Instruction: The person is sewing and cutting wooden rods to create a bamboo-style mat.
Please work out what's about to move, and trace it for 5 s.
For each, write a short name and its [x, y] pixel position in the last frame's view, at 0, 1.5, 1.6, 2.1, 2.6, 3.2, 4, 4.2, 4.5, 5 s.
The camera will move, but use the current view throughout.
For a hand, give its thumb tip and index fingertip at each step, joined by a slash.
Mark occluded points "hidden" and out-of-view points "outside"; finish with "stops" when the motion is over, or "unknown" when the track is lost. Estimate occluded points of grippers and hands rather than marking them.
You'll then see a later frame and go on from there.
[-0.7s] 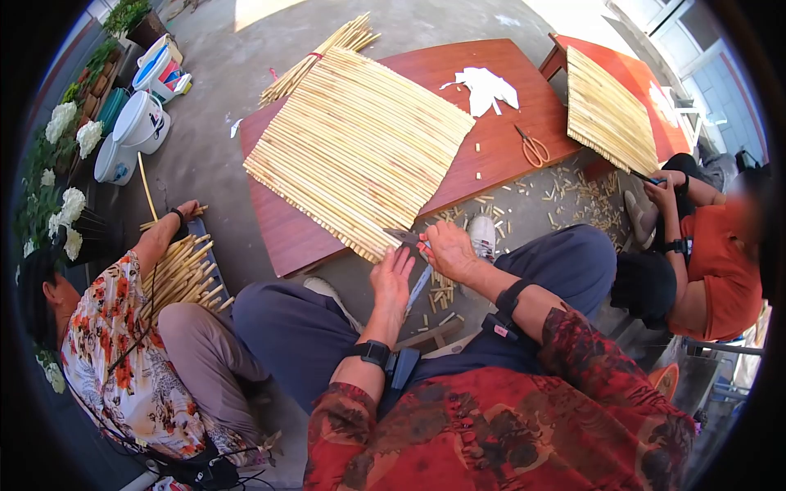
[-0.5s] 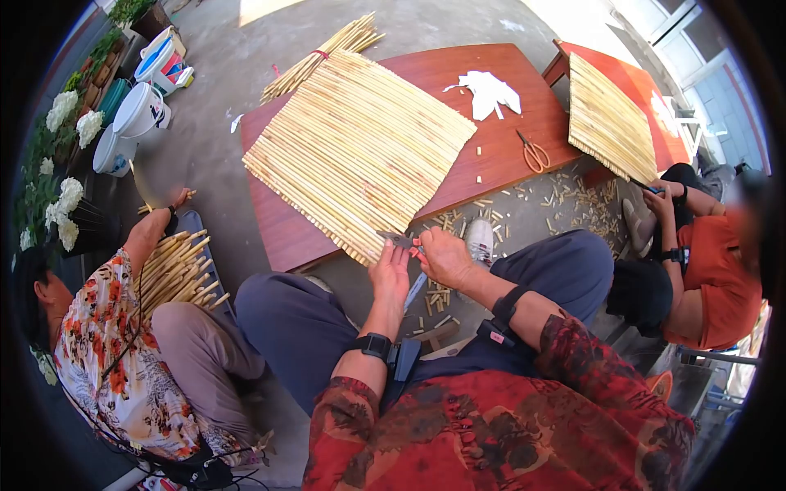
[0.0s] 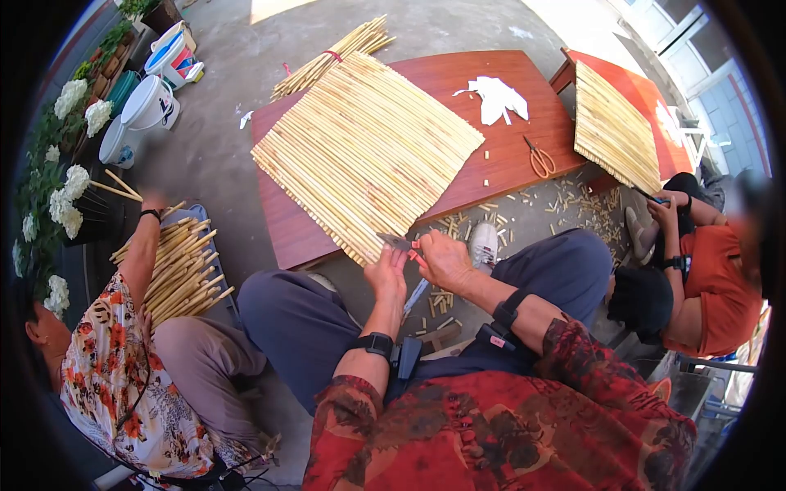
red-handled cutting pliers: [409, 248] [479, 193] [488, 183] [502, 175] stops
white sewing string: hidden hidden hidden hidden hidden hidden [388, 246] [371, 254] [399, 238] [454, 265]
left hand: [387, 244]/[384, 238] [384, 243]/[385, 236] [384, 243]/[384, 236] [370, 245]/[368, 237] [369, 246]/[368, 238] [370, 247]/[370, 239] [375, 240]/[372, 232] [376, 236]/[369, 229] [369, 237]/[358, 226] [349, 243]/[332, 227]
right hand: [423, 264]/[426, 247] [475, 210]/[481, 202] [485, 199]/[495, 193] [502, 188]/[511, 176] [482, 206]/[478, 202] [377, 237]/[375, 232] [403, 254]/[406, 250] [385, 271]/[388, 265] [445, 234]/[444, 246] [517, 281]/[512, 282]

